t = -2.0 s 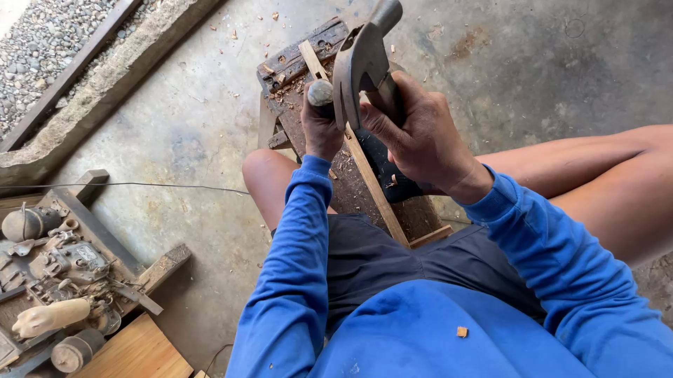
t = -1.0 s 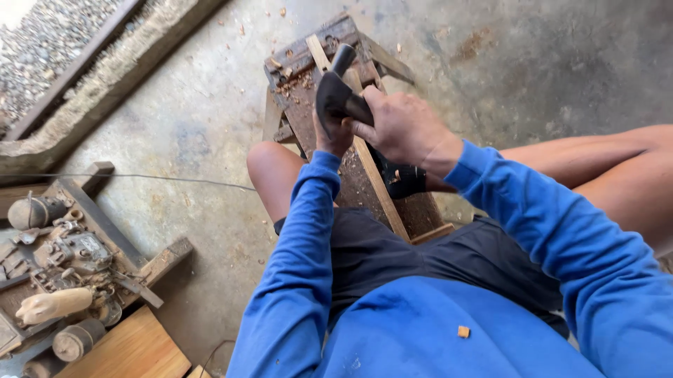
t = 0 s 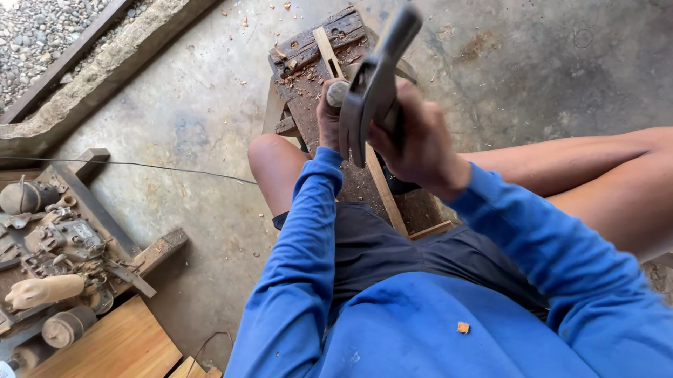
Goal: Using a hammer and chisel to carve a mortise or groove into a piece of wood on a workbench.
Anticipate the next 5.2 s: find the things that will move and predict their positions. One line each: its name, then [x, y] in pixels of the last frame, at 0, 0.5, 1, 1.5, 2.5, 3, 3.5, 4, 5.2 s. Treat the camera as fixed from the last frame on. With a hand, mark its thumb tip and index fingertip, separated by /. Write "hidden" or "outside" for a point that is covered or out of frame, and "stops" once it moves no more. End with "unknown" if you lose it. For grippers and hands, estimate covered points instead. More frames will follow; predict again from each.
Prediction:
claw hammer: [375, 89] [452, 139] [441, 165] [408, 126] [364, 110] [396, 118] [441, 142] [357, 125] [393, 89]
black-handled chisel: [338, 96] [298, 63] [316, 105] [340, 97] [323, 82] [332, 103] [348, 111] hidden [332, 118]
left hand: [361, 99]/[346, 83] [312, 57]/[290, 40] [347, 94]/[323, 89] [370, 100]/[342, 85] [351, 87]/[339, 78] [357, 96]/[342, 94] [373, 103]/[354, 100] [374, 109]/[355, 97] [359, 111]/[341, 100]
right hand: [365, 127]/[378, 103] [443, 140]/[439, 146] [433, 174]/[431, 177] [396, 156]/[402, 148] [366, 139]/[389, 126] [390, 149]/[399, 148] [404, 172]/[408, 149] [373, 156]/[394, 140] [386, 135]/[402, 115]

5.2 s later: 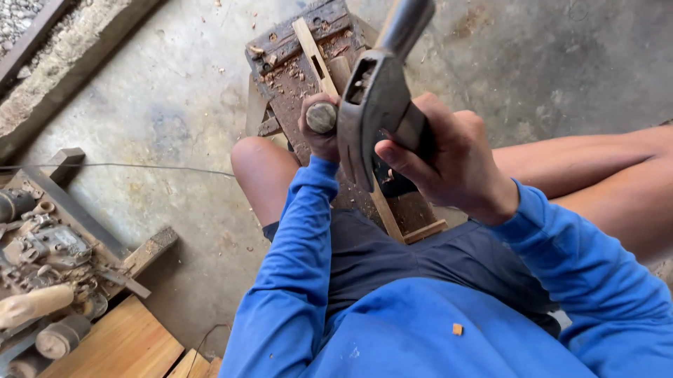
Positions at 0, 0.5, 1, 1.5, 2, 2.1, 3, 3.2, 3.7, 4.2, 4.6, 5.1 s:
claw hammer: [387, 103] [386, 112] [335, 137] [350, 99] [387, 100] [347, 106] [453, 151] [455, 145] [412, 135] [391, 130] [430, 142] [442, 168]
black-handled chisel: [322, 119] [319, 127] [337, 113] [335, 110] [332, 107] [339, 114] [477, 236] [449, 199] [392, 167] [365, 163] stops
wooden-handled chisel: [340, 71] [340, 71] [340, 71] [340, 71] [340, 71] [340, 71] [340, 71] [340, 71] [306, 99] [274, 125] [324, 155] [391, 201]
left hand: [351, 111]/[330, 100] [339, 118]/[328, 111] [354, 107]/[342, 104] [364, 108]/[342, 89] [357, 93]/[346, 83] [358, 91]/[344, 78] [439, 178]/[456, 157] [420, 181]/[457, 166] [358, 83]/[337, 53] [298, 113]/[272, 102] [352, 142]/[334, 137] [387, 202]/[394, 185]
right hand: [381, 153]/[397, 130] [382, 158]/[406, 128] [361, 162]/[386, 127] [370, 140]/[399, 111] [362, 150]/[381, 108] [357, 139]/[374, 107] [448, 149]/[435, 155] [440, 150]/[429, 139] [389, 157]/[405, 152] [377, 150]/[392, 149] [411, 164]/[422, 163] [425, 199]/[435, 192]

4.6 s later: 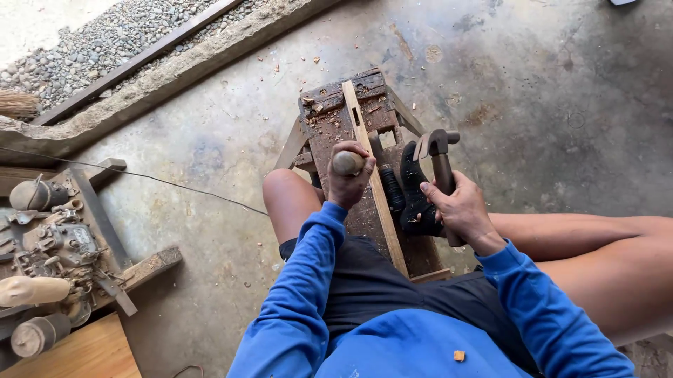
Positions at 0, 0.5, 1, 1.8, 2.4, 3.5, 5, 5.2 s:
claw hammer: [442, 168] [451, 189] [437, 201] [400, 240] [395, 242] [437, 253] [401, 240] [420, 223]
wooden-handled chisel: [349, 164] [402, 215] [390, 219] [389, 213] [387, 216] [401, 214] [389, 203] [326, 117]
left hand: [374, 159]/[360, 151] [397, 219]/[406, 201] [397, 224]/[399, 214] [393, 216]/[396, 205] [390, 213]/[395, 205] [406, 220]/[413, 204] [393, 201]/[397, 192] [346, 96]/[330, 90]
right hand: [424, 184]/[433, 187] [433, 214]/[442, 212] [432, 229]/[446, 218] [426, 240]/[430, 231] [426, 239]/[425, 233] [442, 269]/[449, 247] [429, 251]/[432, 230] [432, 239]/[437, 221]

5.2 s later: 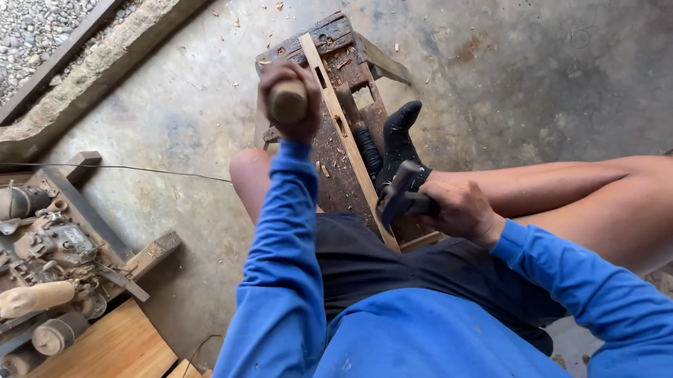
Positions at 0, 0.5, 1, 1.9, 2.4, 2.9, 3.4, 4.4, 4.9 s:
claw hammer: [405, 201] [426, 184] [431, 186] [396, 34] outside [323, 34] [383, 24] [336, 17] outside
wooden-handled chisel: [288, 101] [343, 107] [318, 76] [330, 60] [338, 57] [337, 64] [339, 73] stops
left hand: [307, 71]/[288, 68] [347, 126]/[349, 112] [350, 70]/[340, 73] [349, 62]/[328, 49] [355, 60]/[342, 48] [358, 66]/[343, 52] [361, 75]/[356, 72] [352, 72]/[346, 66] [352, 77]/[346, 79]
right hand: [419, 216]/[422, 197] [423, 201]/[430, 181] [420, 200]/[428, 193] [361, 44]/[373, 48] [328, 45]/[361, 43] [321, 35]/[346, 41] outside/[348, 11] [333, 27]/[360, 29] [376, 37]/[382, 36]

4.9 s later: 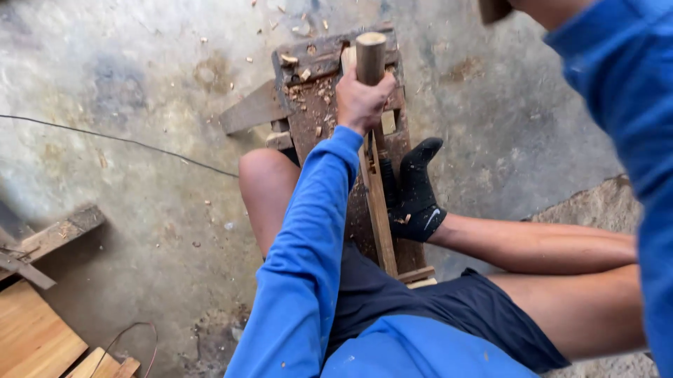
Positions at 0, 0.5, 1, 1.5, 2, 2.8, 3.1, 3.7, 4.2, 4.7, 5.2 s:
claw hammer: [494, 11] [390, 39] [424, 44] [492, 212] [480, 210] [451, 204] [419, 244] [393, 251] [387, 277] [392, 273] [412, 341]
wooden-handled chisel: [369, 63] [374, 65] [413, 140] [380, 153] [302, 97] [370, 200] [396, 224] [387, 225] [382, 221] [356, 167] [382, 229]
left hand: [389, 77]/[377, 74] [396, 78]/[386, 75] [424, 150]/[418, 132] [376, 164]/[378, 147] [336, 96]/[318, 88] [395, 193]/[384, 174] [410, 226]/[404, 211] [384, 218]/[399, 210] [381, 212]/[396, 205] [385, 173]/[382, 160] [382, 223]/[397, 214]
right hand: [438, 42]/[442, 41] [392, 36]/[414, 50] [416, 77]/[439, 89] [487, 216]/[480, 224] [473, 220]/[460, 225] [446, 234]/[446, 220] [428, 270]/[439, 246] [424, 252]/[431, 246] [419, 260]/[424, 253] [421, 273]/[425, 262] [415, 319]/[431, 305]

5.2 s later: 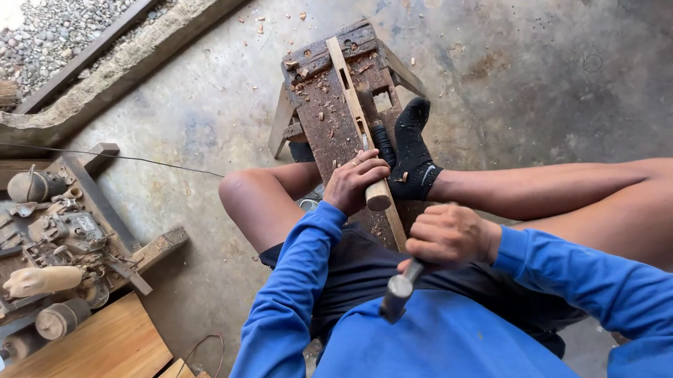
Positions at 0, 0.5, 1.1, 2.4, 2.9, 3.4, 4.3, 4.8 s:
claw hammer: [403, 283] [390, 212] [419, 263] [403, 202] [453, 164] [445, 164] [476, 139] [467, 144]
wooden-handled chisel: [376, 191] [383, 187] [387, 188] [295, 73] [329, 93] [350, 98] [301, 59] [343, 73]
left hand: [378, 187]/[386, 173] [385, 190]/[391, 173] [385, 179]/[393, 167] [323, 79]/[311, 66] [356, 111]/[351, 95] [368, 107]/[364, 98] [326, 55]/[323, 51] [364, 83]/[345, 65]
right hand: [406, 264]/[417, 243] [423, 215]/[424, 209] [422, 249]/[439, 230] [423, 213]/[425, 197] [440, 186]/[453, 186] [433, 183]/[445, 184] [473, 157]/[465, 174] [471, 152]/[459, 173]

